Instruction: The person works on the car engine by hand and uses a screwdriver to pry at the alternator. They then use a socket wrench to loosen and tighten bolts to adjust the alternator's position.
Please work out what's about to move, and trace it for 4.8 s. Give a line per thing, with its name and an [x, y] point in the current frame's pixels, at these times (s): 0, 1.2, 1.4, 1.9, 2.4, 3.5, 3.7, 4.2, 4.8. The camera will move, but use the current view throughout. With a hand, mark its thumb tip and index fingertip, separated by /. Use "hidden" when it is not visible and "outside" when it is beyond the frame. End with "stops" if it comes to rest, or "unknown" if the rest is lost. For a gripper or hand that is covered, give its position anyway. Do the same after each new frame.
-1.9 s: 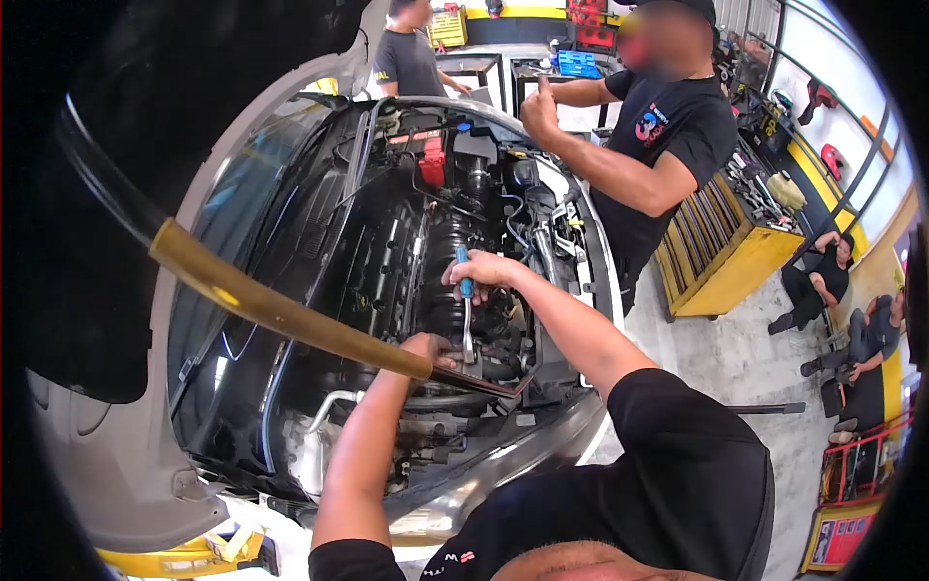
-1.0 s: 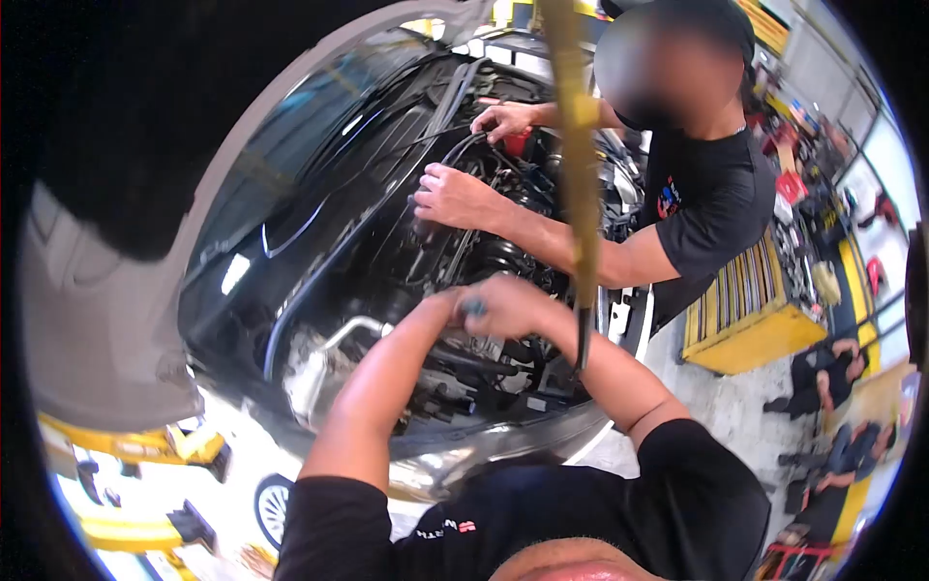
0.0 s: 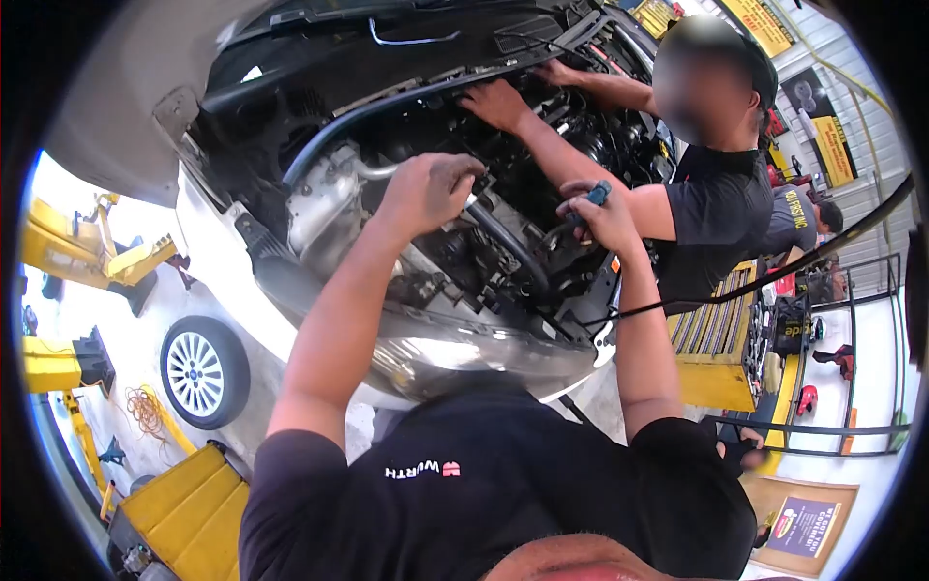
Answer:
blue-handled ratchet wrench: [581, 212] [574, 224] [574, 223] [574, 223] [574, 223] [590, 201] [558, 214] [584, 202] [586, 201]
left hand: [470, 179]/[476, 170] [453, 142]/[452, 136] [451, 140]/[451, 133] [449, 143]/[449, 135] [449, 142]/[449, 134] [447, 142]/[445, 135] [448, 142]/[446, 133] [446, 144]/[444, 137] [435, 146]/[435, 142]
right hand: [575, 201]/[566, 191] [555, 225]/[551, 217] [554, 225]/[549, 218] [553, 225]/[549, 221] [552, 225]/[549, 221] [595, 177]/[583, 174] [551, 215]/[544, 208] [584, 179]/[571, 175] [595, 171]/[581, 169]

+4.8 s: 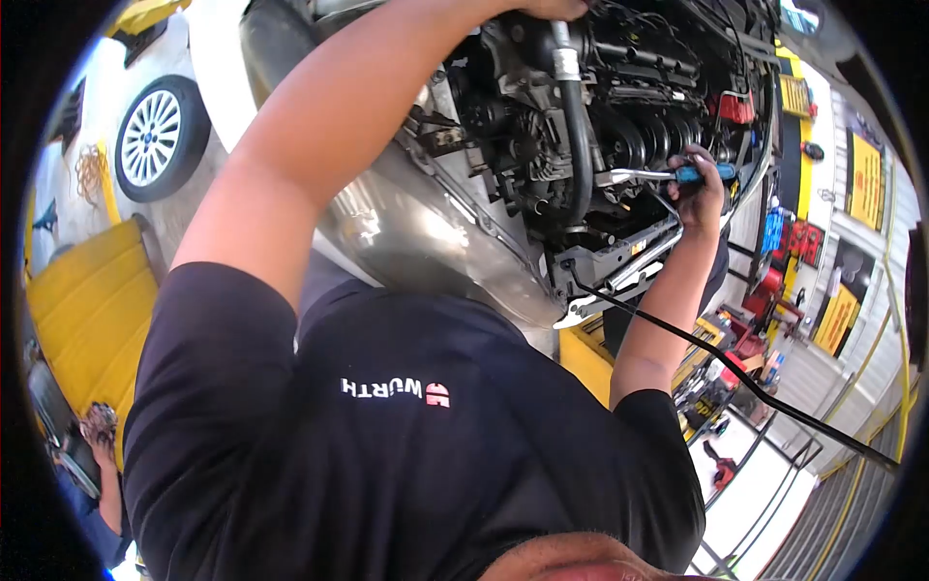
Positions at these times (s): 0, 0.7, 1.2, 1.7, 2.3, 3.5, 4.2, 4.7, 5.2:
blue-handled ratchet wrench: [668, 176] [666, 174] [664, 173] [694, 168] [648, 168] [626, 176] [628, 176] [594, 164] hidden

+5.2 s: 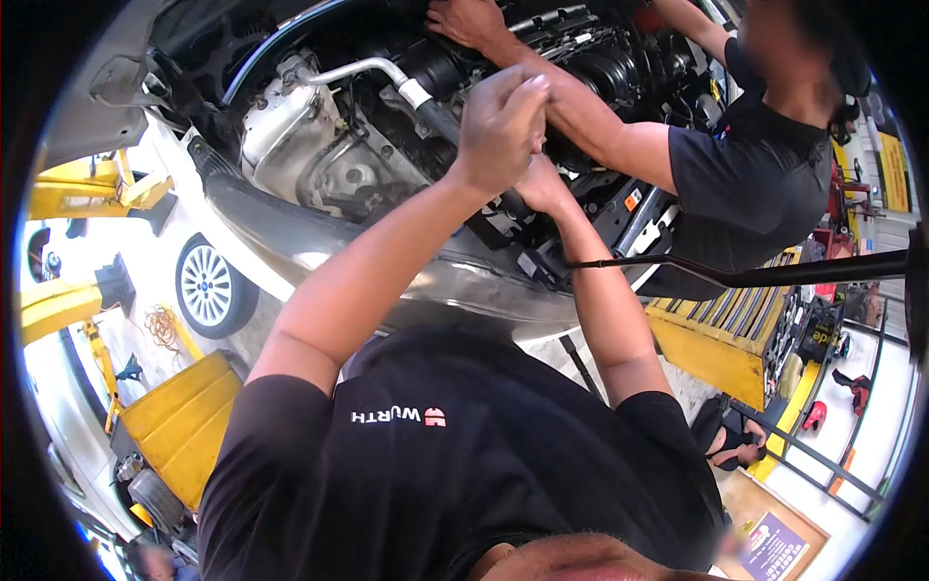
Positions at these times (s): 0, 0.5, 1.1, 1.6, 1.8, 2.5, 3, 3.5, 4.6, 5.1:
blue-handled ratchet wrench: hidden hidden hidden hidden hidden [442, 179] [457, 67] outside outside hidden
small chrome socket: hidden hidden hidden hidden hidden [435, 48] [314, 24] [244, 24] [256, 22] [222, 29]
left hand: [539, 81]/[554, 106] [607, 55]/[599, 72] [571, 101]/[566, 102] [610, 79]/[608, 78] [618, 145]/[622, 128] [452, 241]/[439, 181] [379, 22]/outside [267, 29]/[250, 17] [264, 28]/[248, 12] [236, 33]/[230, 26]
right hand: [494, 169]/[496, 154] [504, 150]/[500, 144] [510, 174]/[515, 142] [506, 159]/[507, 148] [520, 175]/[522, 149] [477, 110]/[451, 27] outside/[408, 38] outside outside [696, 390]/[701, 370]

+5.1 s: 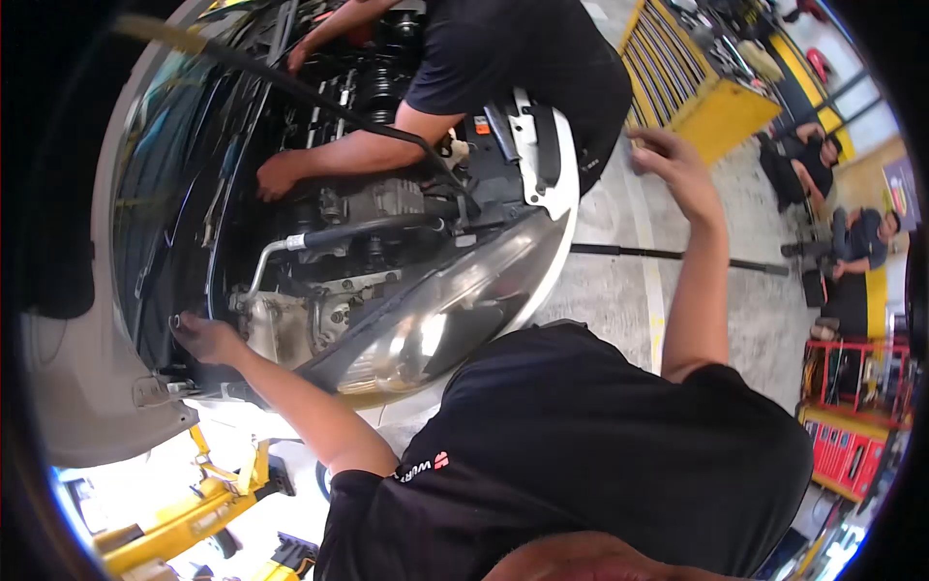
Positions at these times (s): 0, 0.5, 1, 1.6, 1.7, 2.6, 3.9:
small chrome socket: [177, 321] [380, 268] [622, 225] [650, 186] [642, 182] [638, 277] hidden
left hand: [185, 315]/[179, 316] [397, 262]/[395, 240] [635, 225]/[623, 219] [662, 190]/[651, 186] [656, 189]/[642, 186] [645, 271]/[635, 280] unknown
right hand: [632, 153]/[623, 139] [663, 284]/[661, 271] [689, 137]/[681, 131] [751, 114]/[749, 106] [760, 94]/[758, 87] [753, 57]/[754, 60] unknown

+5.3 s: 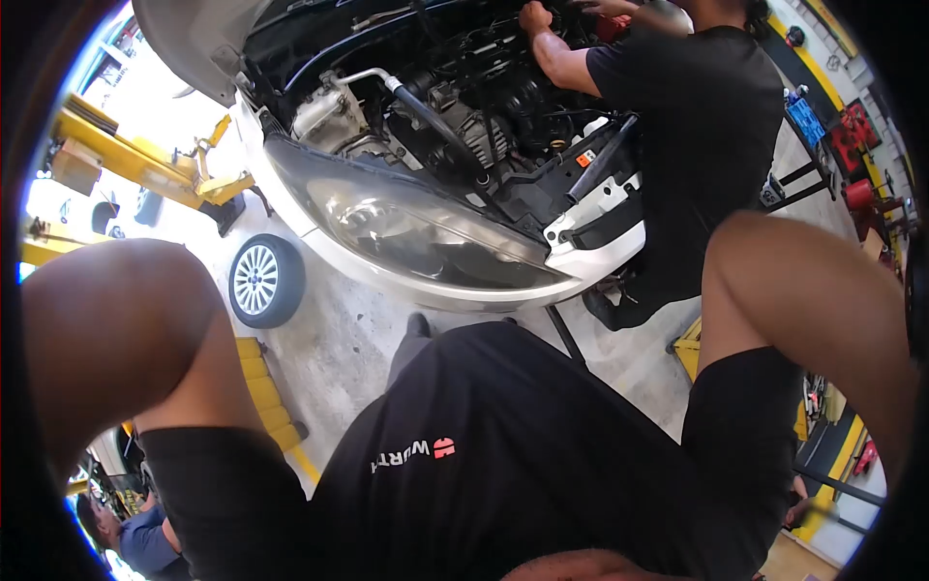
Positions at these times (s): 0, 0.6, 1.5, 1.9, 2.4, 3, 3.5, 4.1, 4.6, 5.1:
small chrome socket: hidden [363, 232] [351, 200] [341, 174] [345, 141] hidden hidden hidden hidden hidden
long steel breaker bar: hidden [413, 311] [353, 193] [428, 168] [419, 132] [455, 25] [483, 43] [463, 65] [451, 47] [437, 45]
left hand: [243, 100]/[288, 55] [358, 244]/[388, 233] [349, 218]/[369, 190] [368, 194]/[374, 167] [365, 164]/[390, 137] [460, 112]/[472, 111] [458, 137]/[478, 133] [472, 133]/[486, 132] [451, 107]/[461, 106] [401, 147]/[415, 144]

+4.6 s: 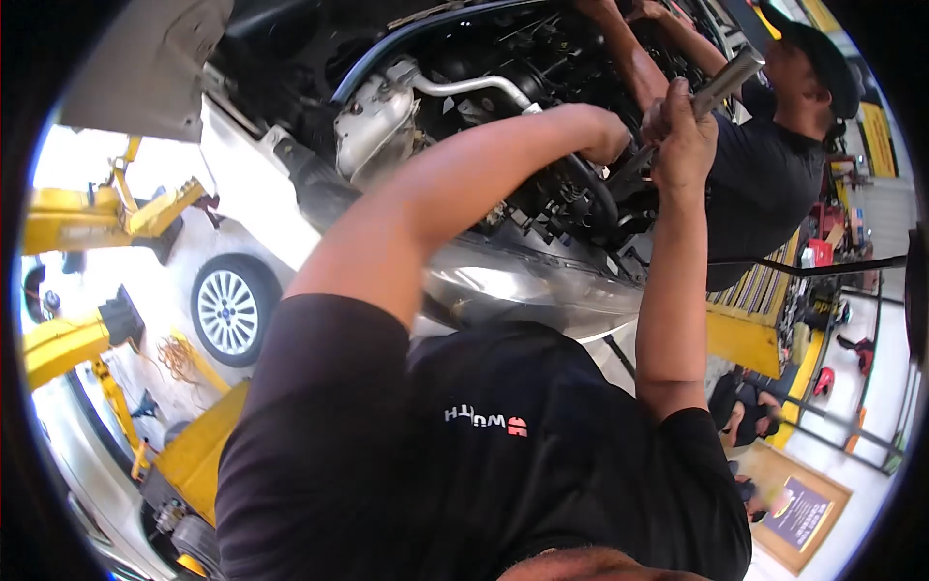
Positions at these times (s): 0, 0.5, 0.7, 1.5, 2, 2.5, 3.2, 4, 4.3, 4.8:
long steel breaker bar: [671, 125] [685, 140] [693, 138] [705, 139] [581, 122] [569, 124] [589, 137] [631, 135] [543, 131] [545, 126]
left hand: [605, 163]/[603, 156] [539, 206]/[540, 193] [571, 186]/[580, 174] [580, 180]/[588, 173] [538, 172]/[554, 163] [551, 154]/[567, 147] [572, 186]/[586, 173] outside/[579, 63] outside/[564, 63] outside/[585, 44]
right hand: [674, 78]/[670, 114] [718, 86]/[706, 120] [716, 95]/[702, 125] [705, 99]/[694, 133] [548, 123]/[555, 126] [532, 125]/[541, 119] [533, 108]/[552, 115] [681, 154]/[657, 148] [634, 159]/[615, 158] [591, 163]/[589, 173]

